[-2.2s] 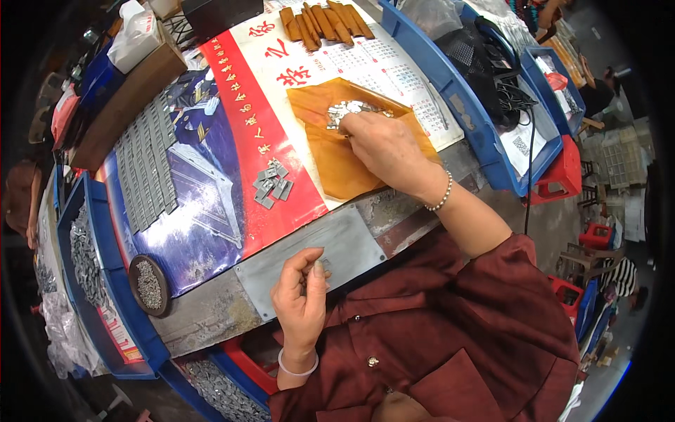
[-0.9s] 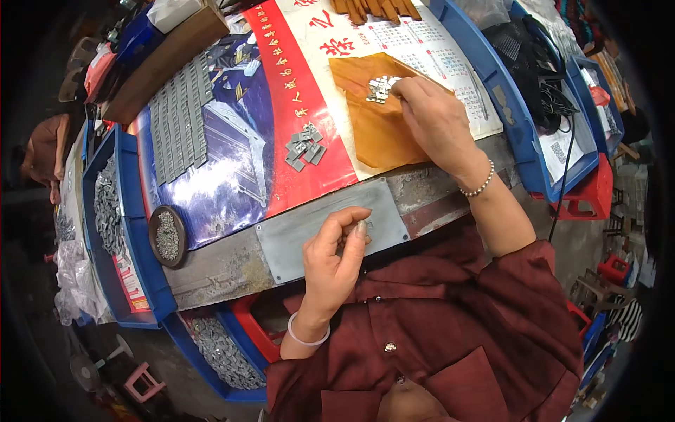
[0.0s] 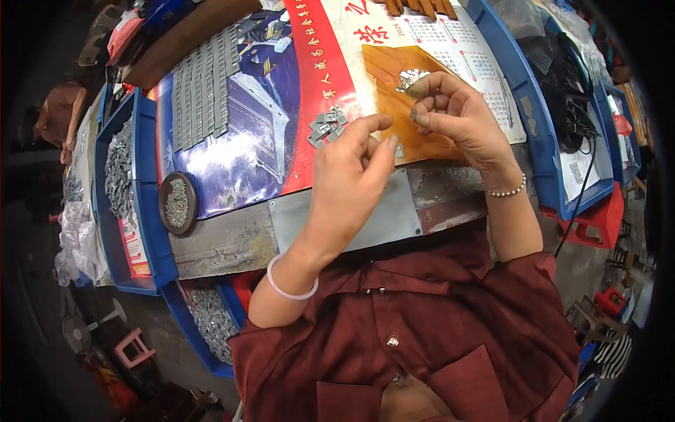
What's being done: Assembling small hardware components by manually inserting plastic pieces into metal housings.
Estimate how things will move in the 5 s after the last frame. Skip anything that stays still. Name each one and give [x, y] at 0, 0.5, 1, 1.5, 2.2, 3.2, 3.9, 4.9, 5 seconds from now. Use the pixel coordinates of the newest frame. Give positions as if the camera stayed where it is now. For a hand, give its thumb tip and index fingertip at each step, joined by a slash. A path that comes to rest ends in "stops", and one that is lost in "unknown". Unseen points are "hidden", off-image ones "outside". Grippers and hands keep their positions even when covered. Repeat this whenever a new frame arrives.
small grey rectangular housing: hidden [406, 132] [404, 150] [388, 196] [401, 197] [387, 212] [381, 205] stops
tiny shiny metal insert: [415, 116] [411, 112] [403, 134] [387, 178] [396, 175] [380, 190] hidden [386, 193] [387, 190]
left hand: [391, 143]/[387, 130] [403, 118]/[398, 124] [401, 135]/[403, 140] [380, 178]/[389, 175] [393, 182]/[397, 177] [379, 199]/[382, 190] [368, 196]/[370, 184] [378, 202]/[381, 198] [374, 203]/[376, 192]
right hand: [420, 113]/[413, 92] [423, 111]/[416, 92] [430, 116]/[424, 101] [403, 187]/[398, 170] [407, 169]/[396, 162] [389, 192]/[388, 182] [401, 183]/[390, 172] [394, 191]/[396, 176] [395, 191]/[398, 176]

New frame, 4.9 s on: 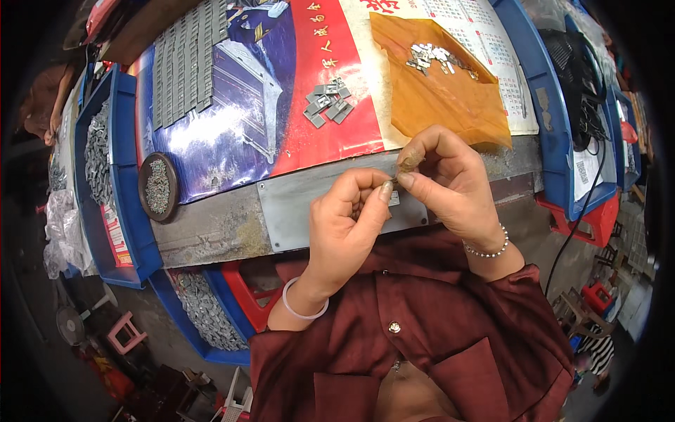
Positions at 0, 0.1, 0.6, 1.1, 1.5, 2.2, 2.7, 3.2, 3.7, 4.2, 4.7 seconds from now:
small grey rectangular housing: [393, 198] [392, 194] [380, 179] [375, 181] [376, 184] [380, 188] [374, 192] [370, 191] [368, 193] [370, 201] [356, 217]
tiny shiny metal insert: [394, 179] [396, 177] [384, 176] hidden hidden hidden [382, 183] [377, 183] [376, 184] hidden hidden
left hand: [384, 189]/[387, 184] [380, 189]/[382, 177] [370, 188]/[361, 155] [365, 187]/[353, 167] [367, 194]/[353, 172] [371, 196]/[357, 160] [378, 196]/[369, 164] [375, 195]/[363, 165] [372, 196]/[359, 165] [359, 205]/[349, 167] [341, 221]/[325, 179]
right hand: [404, 178]/[408, 161] [406, 179]/[410, 161] [393, 185]/[395, 163] [389, 180]/[385, 162] [381, 183]/[382, 164] [394, 181]/[386, 163] [392, 188]/[387, 169] [387, 188]/[384, 167] [385, 191]/[382, 168] [388, 207]/[380, 180] [369, 224]/[358, 201]

